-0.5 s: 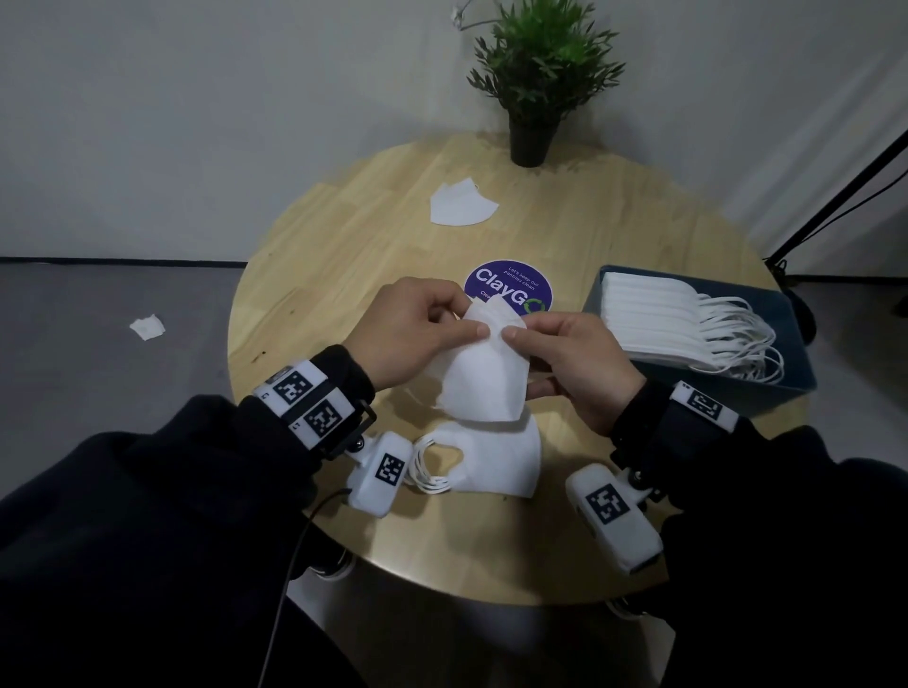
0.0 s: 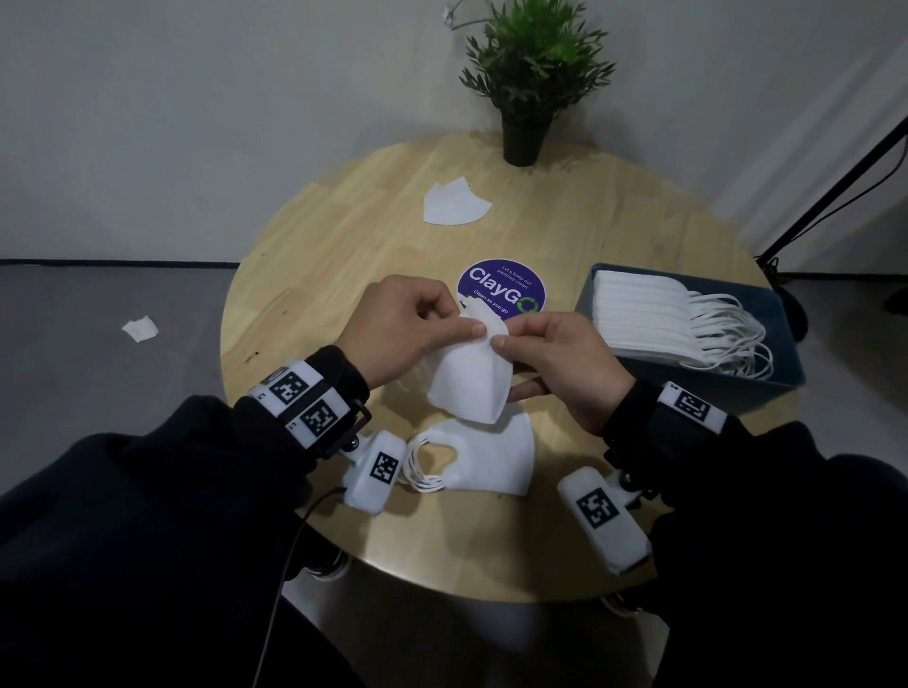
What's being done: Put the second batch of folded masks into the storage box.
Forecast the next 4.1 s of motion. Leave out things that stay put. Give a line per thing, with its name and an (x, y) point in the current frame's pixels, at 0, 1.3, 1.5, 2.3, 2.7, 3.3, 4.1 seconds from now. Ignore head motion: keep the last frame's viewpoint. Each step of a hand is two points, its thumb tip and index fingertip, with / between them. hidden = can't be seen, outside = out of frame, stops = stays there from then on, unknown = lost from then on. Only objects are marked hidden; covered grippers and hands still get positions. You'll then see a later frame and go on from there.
white folded face mask: (472, 369) (485, 427) (489, 443) (490, 448) stops
white folded face mask: (454, 204) (454, 204) (454, 204) (454, 204) (454, 204) (455, 232) (511, 347)
left hand: (482, 327)/(451, 334) (418, 417)/(433, 387) (430, 441)/(425, 420) (460, 455)/(456, 432) (456, 306)/(459, 304) (432, 252)/(437, 262) (481, 360)/(493, 318)
right hand: (495, 343)/(488, 345) (521, 401)/(521, 402) (520, 420)/(522, 409) (499, 419)/(507, 400) (492, 397)/(507, 397) (490, 335)/(497, 351) (522, 333)/(502, 334)

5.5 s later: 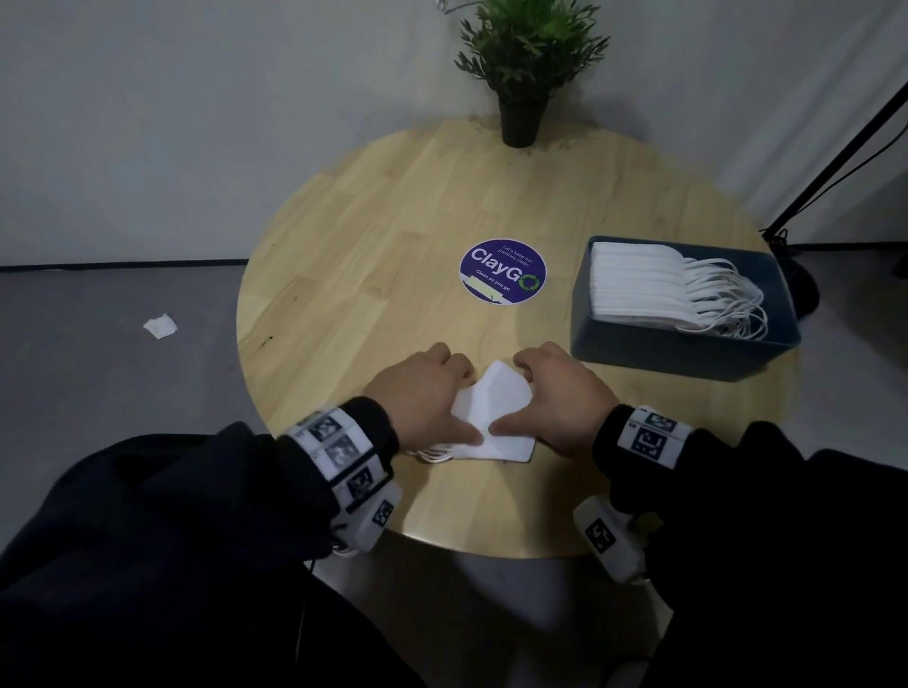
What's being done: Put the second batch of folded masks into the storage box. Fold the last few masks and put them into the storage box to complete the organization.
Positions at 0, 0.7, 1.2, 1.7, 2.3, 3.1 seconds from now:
white folded face mask: (495, 411) (535, 366) (848, 219) (833, 274) hidden hidden
small stack of white masks: (482, 441) (513, 381) (812, 247) (800, 291) (740, 288) (586, 227)
dark blue storage box of masks: (684, 308) (684, 308) (684, 308) (684, 308) (639, 298) (516, 247)
left hand: (485, 440)/(468, 372) (485, 394)/(476, 375) (809, 213)/(758, 249) (796, 283)/(776, 300) (597, 257)/(585, 264) (451, 204)/(442, 224)
right hand: (489, 424)/(515, 361) (535, 377)/(539, 363) (819, 233)/(835, 227) (805, 291)/(806, 287) (768, 276)/(739, 292) (599, 225)/(576, 246)

